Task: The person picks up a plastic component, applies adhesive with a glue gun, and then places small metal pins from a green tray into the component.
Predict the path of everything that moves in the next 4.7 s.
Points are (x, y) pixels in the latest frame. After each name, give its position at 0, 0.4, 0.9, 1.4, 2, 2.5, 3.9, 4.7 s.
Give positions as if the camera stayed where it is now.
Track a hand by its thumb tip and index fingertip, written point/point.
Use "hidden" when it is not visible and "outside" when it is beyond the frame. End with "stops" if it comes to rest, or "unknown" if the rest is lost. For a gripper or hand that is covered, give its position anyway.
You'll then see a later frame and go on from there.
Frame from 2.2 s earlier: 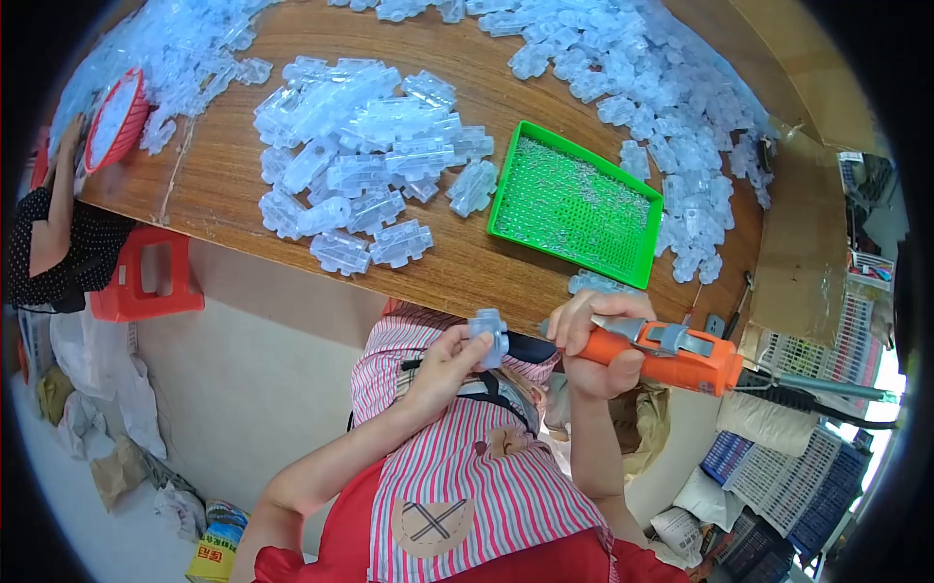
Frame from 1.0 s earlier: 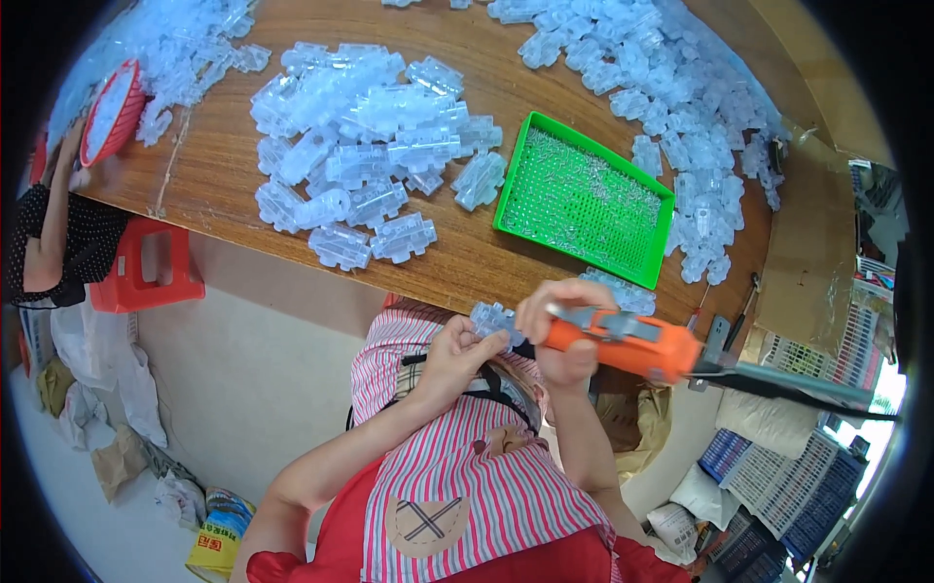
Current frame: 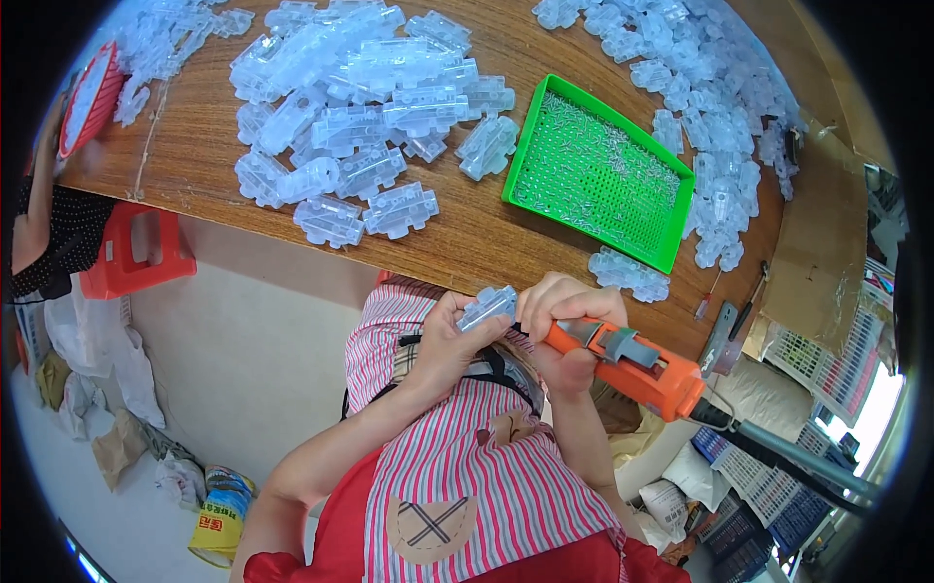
orange electric screwdriver: (625, 364) (607, 337) (618, 160) (760, 76) (760, 76) (714, 154) (615, 370) (638, 348)
clear plastic component: (487, 308) (482, 303) (520, 286) (617, 393) hidden hidden hidden hidden
clear plastic component: (613, 268) (613, 268) (613, 268) (595, 256) (516, 299) (471, 322) (499, 311) (497, 296)
left hand: (499, 318)/(482, 308) (496, 313)/(477, 302) (531, 306)/(530, 256) (595, 285)/(622, 253) (537, 333)/(519, 289) (477, 310)/(490, 310) (500, 313)/(499, 321) (496, 309)/(489, 301)
right hand: (581, 367)/(561, 303) (558, 347)/(543, 281) (618, 272)/(682, 235) (608, 392)/(627, 390) (762, 198)/(801, 180) (709, 171)/(706, 71) (575, 408)/(548, 321) (643, 397)/(577, 298)

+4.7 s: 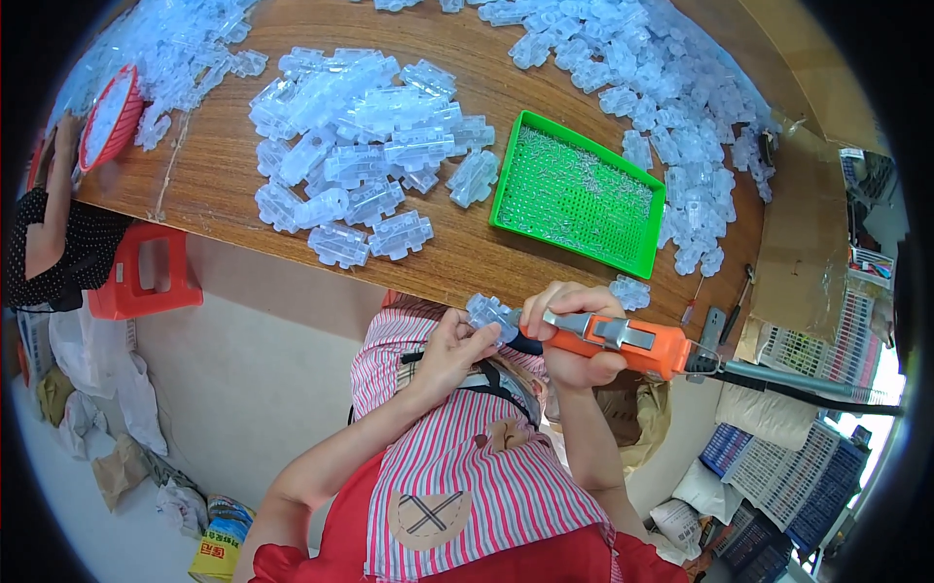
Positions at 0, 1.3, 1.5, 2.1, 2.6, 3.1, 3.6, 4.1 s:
orange electric screwdriver: (616, 341) (625, 352) (623, 350) (595, 359) (653, 240) (672, 131) stops
clear plastic component: (492, 316) (480, 320) (481, 318) (478, 316) (528, 331) (644, 351) (699, 388) hidden
left hand: (490, 325)/(484, 320) (487, 325)/(468, 317) (488, 322)/(469, 316) (486, 330)/(469, 323) (473, 305)/(495, 327) (561, 292)/(550, 321) (635, 368)/(640, 345) (603, 304)/(642, 288)
right hand: (619, 376)/(555, 299) (629, 387)/(565, 311) (623, 382)/(561, 305) (575, 374)/(533, 320) (626, 261)/(648, 202) (584, 338)/(589, 303) (655, 379)/(643, 361) (627, 377)/(625, 374)

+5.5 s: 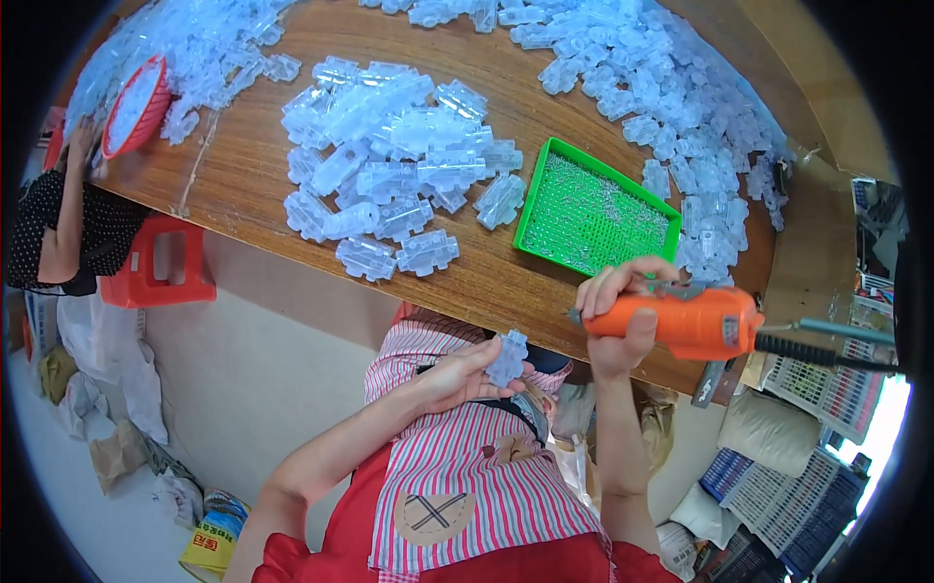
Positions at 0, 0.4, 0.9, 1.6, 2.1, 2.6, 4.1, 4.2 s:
orange electric screwdriver: (679, 321) (631, 362) (615, 374) (690, 334) (631, 360) (620, 356) (611, 364) (610, 363)
clear plastic component: (508, 357) (512, 354) (509, 354) (503, 347) (506, 337) (509, 340) (498, 342) (497, 342)
left hand: (495, 337)/(520, 349) (498, 332)/(522, 346) (498, 335)/(520, 348) (489, 335)/(510, 339) (506, 345)/(499, 334) (507, 348)/(500, 338) (506, 348)/(491, 341) (506, 349)/(490, 341)
right hand: (646, 319)/(639, 257) (603, 365)/(590, 306) (573, 378)/(571, 326) (640, 329)/(632, 285) (600, 364)/(576, 310) (589, 359)/(563, 313) (575, 372)/(558, 319) (570, 374)/(555, 321)

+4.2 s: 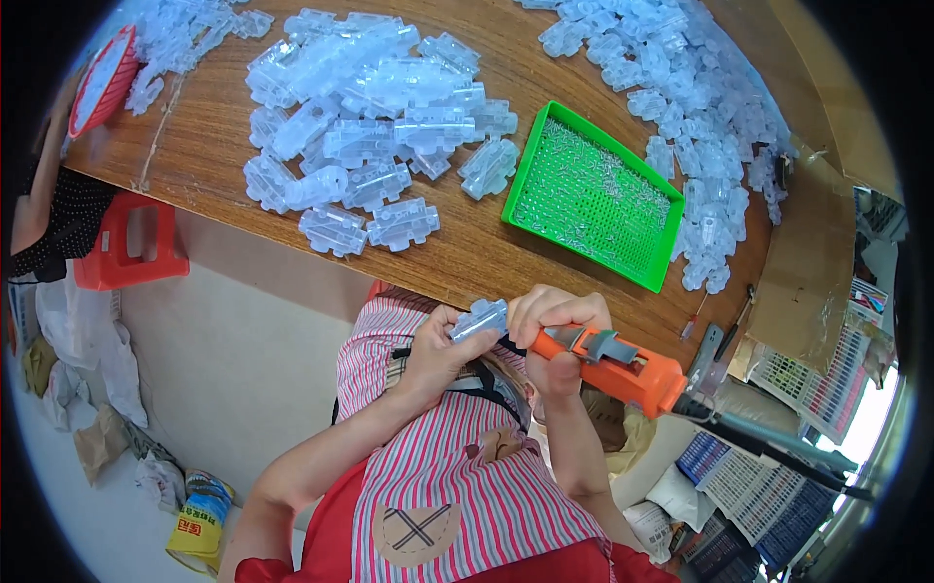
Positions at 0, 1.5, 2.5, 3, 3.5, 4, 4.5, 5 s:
orange electric screwdriver: (613, 364) (693, 143) stops
clear plastic component: (479, 321) (580, 305) (573, 325) (617, 420) hidden hidden hidden hidden
clear plastic component: (489, 166) (489, 166) (489, 166) (489, 166) (489, 166) (482, 169) (540, 253) (565, 277)
clear plastic component: (433, 130) hidden hidden hidden hidden hidden (463, 145) (518, 262)
left hand: (489, 332)/(472, 322) (616, 348)/(639, 291) (627, 358)/(632, 318) (674, 582)/(692, 565) outside (383, 183)/(385, 134) (431, 172)/(454, 123) (490, 284)/(511, 236)
right hand: (567, 375)/(551, 310) (641, 361)/(654, 324) (656, 379)/(648, 345) (597, 419)/(586, 394) (594, 332)/(577, 319) (461, 196)/(511, 141) (506, 287)/(568, 231) (522, 288)/(595, 270)

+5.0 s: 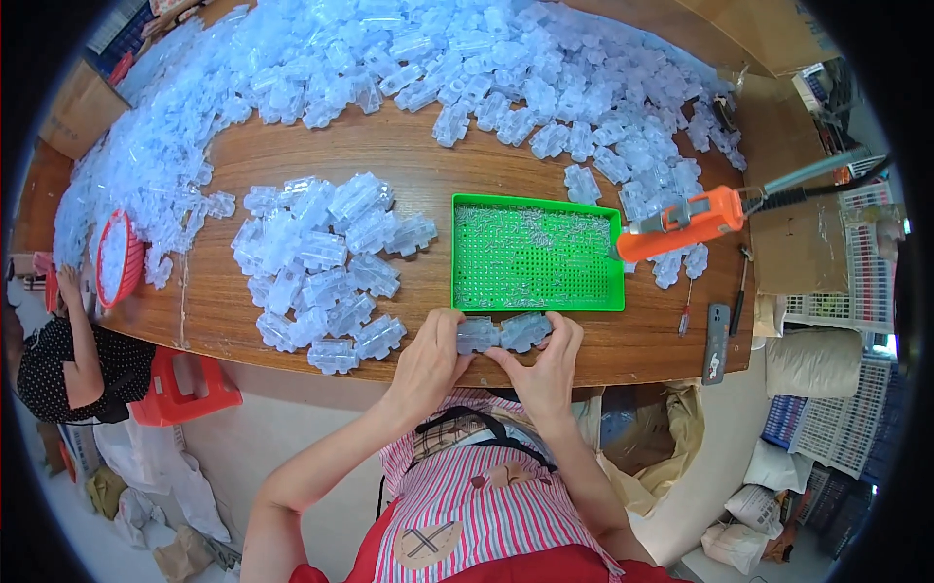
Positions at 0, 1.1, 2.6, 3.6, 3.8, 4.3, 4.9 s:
clear plastic component: hidden hidden (409, 249) (595, 323) (604, 322) stops
left hand: (466, 358)/(462, 316) (374, 208)/(354, 171) (409, 284)/(398, 217) (466, 340)/(457, 281) (466, 345)/(457, 280) (476, 232)/(475, 220) (518, 197)/(511, 199)
right hand: (495, 352)/(552, 313) (549, 345)/(572, 321) (572, 327)/(581, 316) (603, 324)/(613, 313) (615, 327)/(635, 315) (515, 242)/(553, 216) (519, 237)/(533, 206)

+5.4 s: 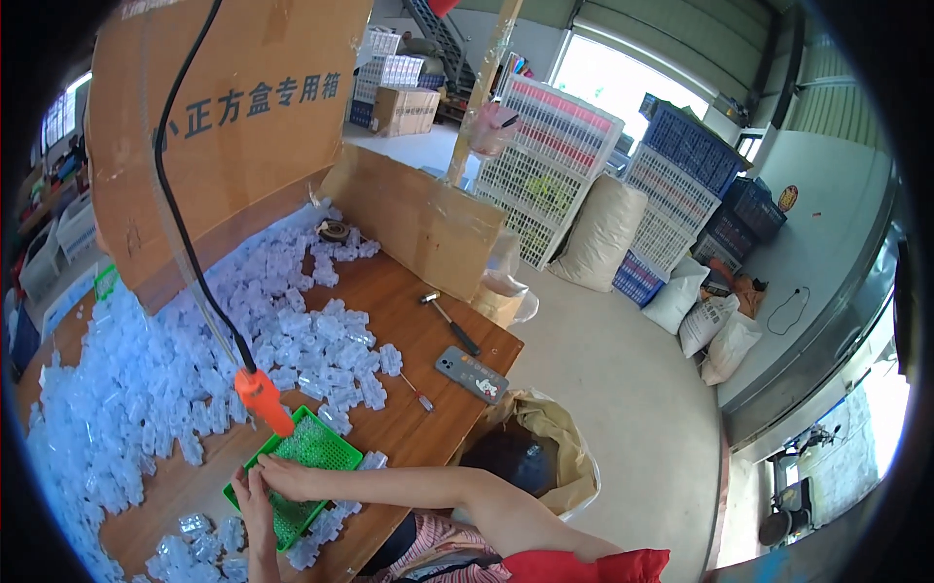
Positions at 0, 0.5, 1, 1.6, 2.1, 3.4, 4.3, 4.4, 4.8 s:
handful of small metal screws: hidden hidden hidden (289, 522) (292, 518) (333, 525) (372, 523) (368, 521) (365, 515)
left hand: (247, 471)/(241, 464) (233, 490)/(233, 480) (235, 492)/(253, 464) (248, 491)/(264, 461) (258, 489)/(266, 462) (309, 496)/(318, 474) (353, 489)/(371, 474) (346, 487)/(367, 469) (339, 480)/(367, 461)
right hand: (271, 480)/(262, 473) (272, 487)/(273, 482) (260, 501)/(262, 502) (297, 519)/(289, 514) (296, 515)/(289, 507) (399, 452)/(395, 448) (392, 455)/(384, 441) (392, 463)/(388, 454) (374, 510)/(369, 499)

